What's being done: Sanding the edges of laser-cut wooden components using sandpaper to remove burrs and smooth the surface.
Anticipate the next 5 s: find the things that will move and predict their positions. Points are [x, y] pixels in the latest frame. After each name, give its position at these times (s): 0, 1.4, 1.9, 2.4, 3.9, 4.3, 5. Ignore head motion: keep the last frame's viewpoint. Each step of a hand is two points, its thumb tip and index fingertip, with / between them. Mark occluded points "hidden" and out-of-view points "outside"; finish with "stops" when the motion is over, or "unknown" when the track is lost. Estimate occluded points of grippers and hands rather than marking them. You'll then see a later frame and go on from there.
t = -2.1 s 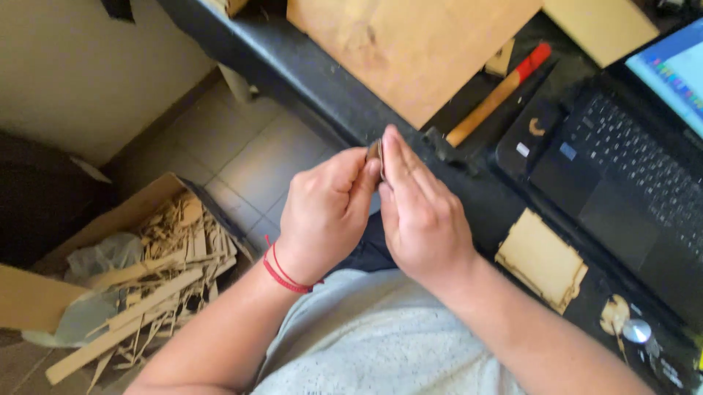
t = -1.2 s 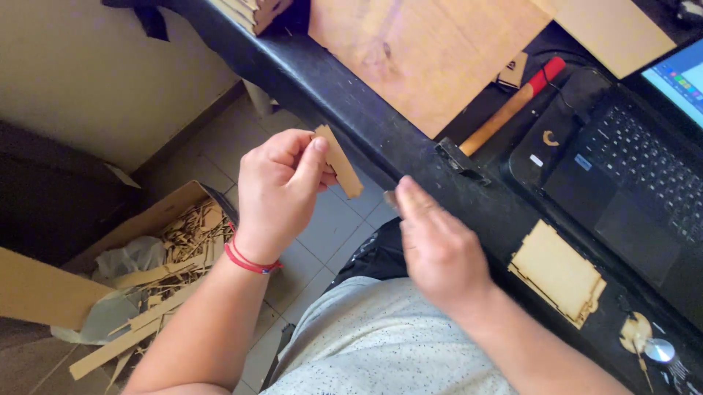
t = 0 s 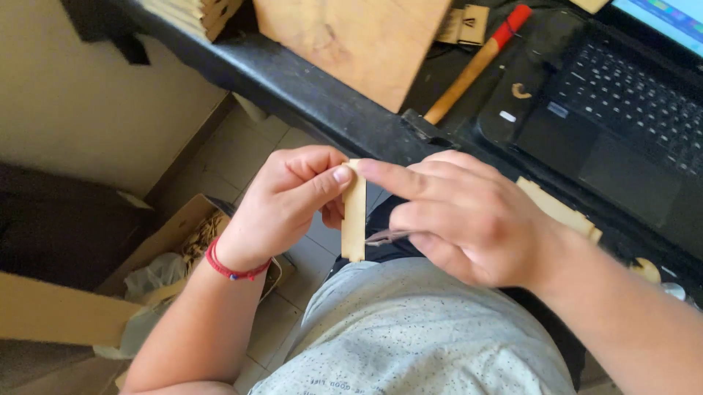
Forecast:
reddish-brown sandpaper: [387, 236] outside outside hidden [647, 391] outside outside
narrow notched wooden strip: [354, 211] [612, 358] outside outside stops
narrow notched wooden strip: hidden [588, 259] [588, 259] [588, 259] [588, 259] [588, 259] [546, 236]
plain tabbed wooden panel: [555, 208] [555, 208] [555, 208] [555, 208] [585, 271] [586, 294] [651, 362]
left hand: [351, 170]/[341, 202] [532, 309]/[533, 298] unknown
right hand: [398, 232]/[393, 245] [641, 385]/outside outside outside [629, 315]/[621, 345] [623, 332]/[600, 337] outside

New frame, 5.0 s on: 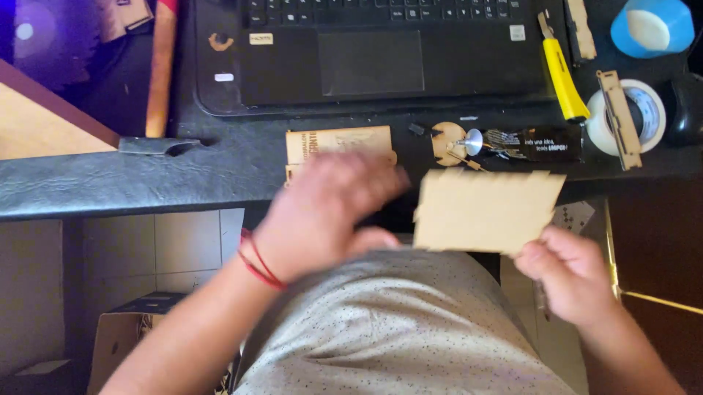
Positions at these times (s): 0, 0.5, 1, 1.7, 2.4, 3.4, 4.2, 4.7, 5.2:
reddish-brown sandpaper: [542, 298] [511, 283] [447, 242] [450, 251] hidden [238, 238] [49, 332] [52, 314] [19, 329]
narrow notched wooden strip: [331, 168] [287, 175] [230, 188] [341, 169] [335, 173] [70, 317] [63, 325] [65, 313] [71, 316]
plain tabbed wooden panel: [487, 212] [416, 199] [342, 136] stops
engraved wooden scoreboard panel: [339, 151] [289, 172] [224, 183] [331, 159] stops
left hand: [395, 241]/[394, 180] [297, 219]/[290, 155] [245, 229]/[216, 163] [341, 210]/[327, 149] [305, 188]/[308, 167] [62, 333]/[101, 349] [64, 332]/[70, 361] [81, 314]/[83, 336] [95, 308]/[79, 343]
right hand: [528, 249]/[523, 267] [462, 222]/[461, 246] [404, 190]/[397, 180] [407, 201]/[396, 186] [391, 202]/[391, 165] [208, 204]/[179, 202] [45, 347]/[6, 325] [75, 316]/[30, 306] [57, 321]/outside

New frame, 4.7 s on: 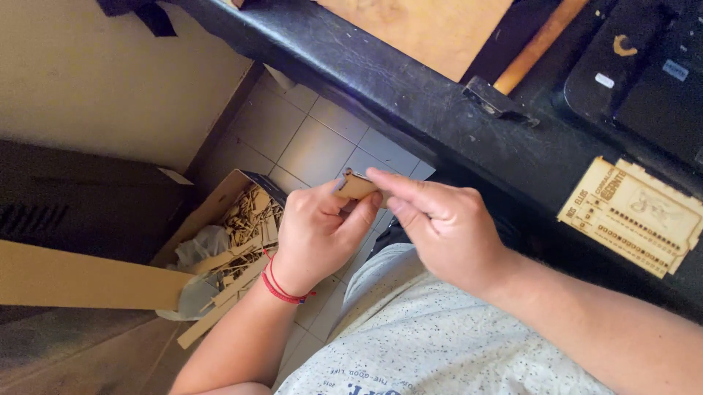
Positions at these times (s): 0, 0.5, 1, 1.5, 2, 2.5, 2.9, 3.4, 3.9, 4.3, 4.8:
reddish-brown sandpaper: [379, 189] [390, 194] [394, 200] [374, 194] [380, 202] [386, 191] [380, 184] [400, 180] [373, 184] [380, 194] [381, 173]
narrow notched wooden strip: [360, 188] [367, 194] [368, 199] [349, 191] [353, 205] [361, 199] [357, 201] [357, 197] [341, 201] [353, 209] [364, 195]
left hand: [372, 197]/[363, 215] [384, 201]/[360, 219] [383, 203]/[370, 219] [369, 194]/[350, 216] [374, 199]/[372, 205] [379, 197]/[378, 196] [380, 199]/[376, 196] [368, 194]/[362, 200] [363, 196]/[352, 190] [370, 191]/[363, 207] [370, 191]/[373, 197]
right hand: [389, 202]/[373, 173] [399, 203]/[397, 158] [403, 199]/[405, 167] [378, 202]/[386, 166] [392, 199]/[393, 173] [398, 192]/[393, 176] [403, 193]/[397, 178] [410, 177]/[405, 156] [389, 208]/[382, 194] [395, 196]/[373, 178] [393, 182]/[373, 171]

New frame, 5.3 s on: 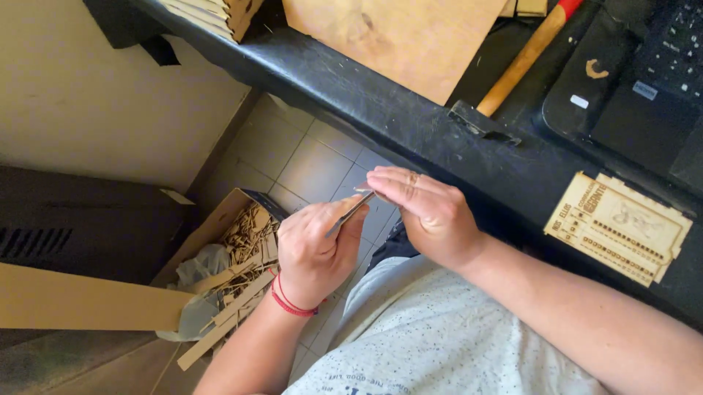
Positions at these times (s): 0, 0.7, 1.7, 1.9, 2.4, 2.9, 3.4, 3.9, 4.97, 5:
reddish-brown sandpaper: [372, 193] [382, 193] [385, 192] [400, 195] [448, 205] [401, 237] [411, 237] [432, 232] [470, 201] [454, 203]
narrow notched wooden strip: [350, 214] [351, 225] [369, 217] [360, 224] [354, 211] [362, 228] [343, 190] [369, 216] [336, 259] [339, 260]
left hand: [359, 208]/[361, 205] [369, 216]/[368, 210] [376, 217]/[379, 212] [354, 246]/[363, 217] [348, 209]/[356, 213] [354, 217]/[371, 267] [342, 195]/[349, 220] [365, 204]/[365, 228] [326, 260]/[341, 292] [329, 251]/[344, 289]
right hand: [383, 190]/[369, 181] [381, 202]/[365, 196] [404, 191]/[387, 183] [415, 181]/[399, 173] [463, 184]/[436, 185] [380, 208]/[373, 210] [398, 206]/[390, 202] [438, 245]/[405, 189] [494, 271]/[458, 277] [485, 282]/[443, 277]

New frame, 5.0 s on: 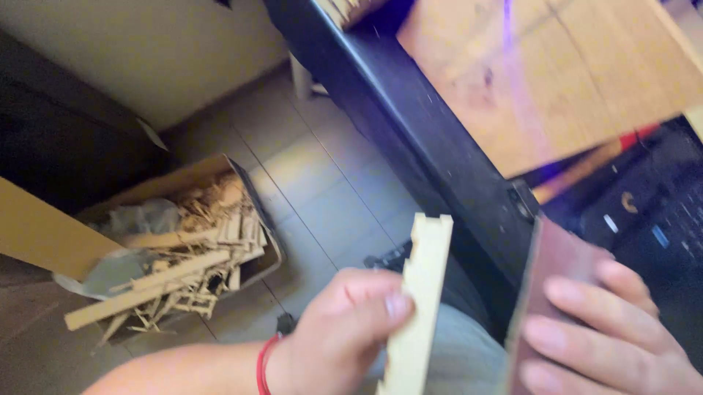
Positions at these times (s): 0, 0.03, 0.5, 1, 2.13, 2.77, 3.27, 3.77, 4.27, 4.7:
reddish-brown sandpaper: [555, 296] [541, 293] [453, 246] [449, 216] [431, 227] [496, 334] [594, 363] [594, 381] outside outside
narrow notched wooden strip: [417, 307] [419, 307] [420, 282] [433, 303] [402, 279] [406, 320] [396, 355] [551, 388] [612, 366] [599, 373]
left hand: [411, 306]/[409, 344] [414, 296]/[410, 340] [411, 259]/[396, 295] [415, 273]/[405, 312] [402, 254]/[399, 281] [409, 299]/[370, 316] [345, 213]/[373, 228] [441, 324]/[372, 328] [473, 335]/[474, 312] [480, 323]/[455, 308]
right hand: [561, 372]/[522, 365] [553, 382]/[512, 362] [431, 310]/[421, 303] [454, 233]/[441, 227] [430, 271]/[405, 256] [455, 356]/[442, 284] [604, 359]/outside outside/[609, 389] [600, 376]/[571, 346] [587, 370]/[560, 339]

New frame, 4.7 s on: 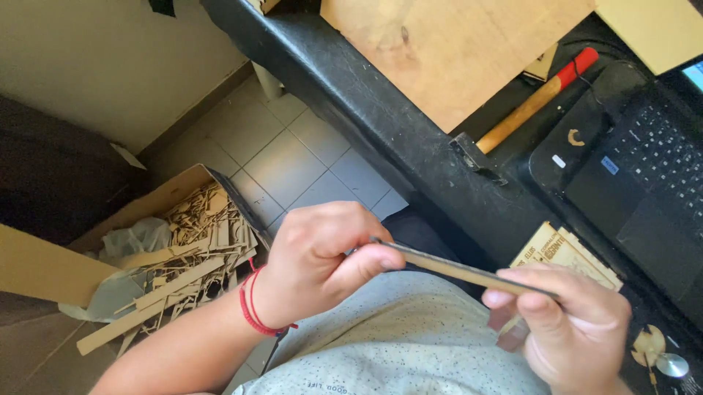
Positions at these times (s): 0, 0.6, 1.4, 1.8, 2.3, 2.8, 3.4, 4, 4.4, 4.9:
reddish-brown sandpaper: [510, 325] [507, 319] outside outside outside outside [615, 383] [641, 317] [584, 305] [620, 308]
narrow notched wooden strip: [461, 270] [494, 247] outside outside outside outside stops
engraved wooden scoreboard panel: [562, 266] [562, 266] [562, 266] [562, 266] [562, 266] [564, 272] [592, 281] [625, 186] [536, 176] [546, 245]
left hand: [396, 259]/[383, 253] [426, 253]/[388, 243] [461, 326]/[431, 309] [491, 280]/[525, 242] [490, 272]/[542, 227] [503, 275]/[564, 232] [533, 284]/[591, 241] [572, 192]/[583, 173] [502, 174]/[522, 159] [539, 218]/[557, 211]
right hand: [526, 295]/[506, 272] [530, 250]/[507, 261] outside outside outside outside [634, 327]/[612, 351] [684, 260]/[645, 278] [601, 270]/[589, 265] [576, 252]/[581, 257]

